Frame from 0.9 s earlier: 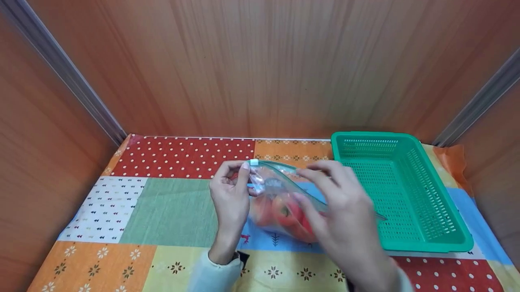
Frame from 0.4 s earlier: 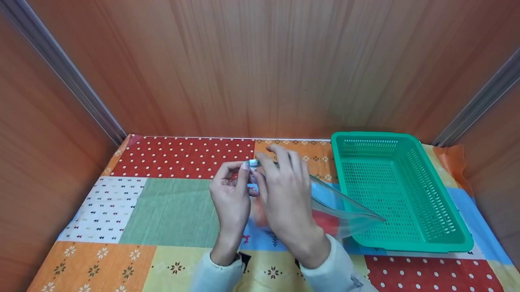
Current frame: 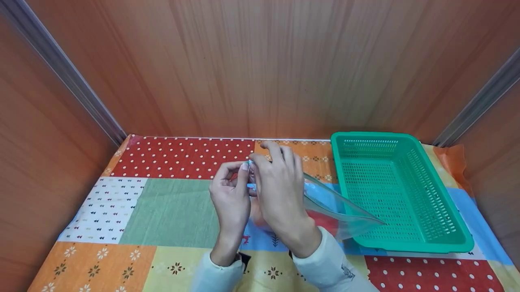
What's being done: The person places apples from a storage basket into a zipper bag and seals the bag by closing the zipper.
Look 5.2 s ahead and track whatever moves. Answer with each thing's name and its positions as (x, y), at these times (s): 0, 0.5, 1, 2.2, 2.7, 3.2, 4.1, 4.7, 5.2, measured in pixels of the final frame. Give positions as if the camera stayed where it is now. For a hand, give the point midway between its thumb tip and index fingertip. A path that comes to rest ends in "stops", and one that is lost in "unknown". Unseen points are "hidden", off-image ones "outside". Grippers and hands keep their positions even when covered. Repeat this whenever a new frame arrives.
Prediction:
clear zipper bag of apples: (313, 209) (313, 208) (293, 201) (289, 194) (287, 193) (286, 194) (287, 195) (288, 199) (289, 207)
left hand: (244, 164) (244, 162) (241, 162) (232, 156) (228, 156) (224, 157) (220, 158) (222, 161) (226, 170)
right hand: (242, 166) (248, 162) (258, 158) (290, 152) (306, 154) (322, 154) (343, 157) (349, 165) (348, 187)

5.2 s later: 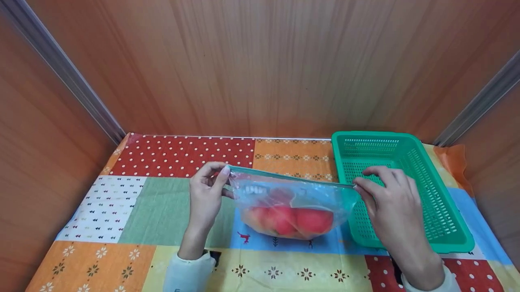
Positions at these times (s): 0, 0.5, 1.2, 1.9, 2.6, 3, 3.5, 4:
clear zipper bag of apples: (290, 207) (290, 226) (281, 247) (281, 251) (280, 251) (279, 249) (273, 239) (270, 222)
left hand: (227, 169) (226, 192) (222, 242) (239, 204) (241, 211) (236, 208) (228, 195) (225, 168)
right hand: (349, 186) (345, 222) (334, 286) (313, 214) (311, 215) (312, 218) (305, 200) (305, 175)

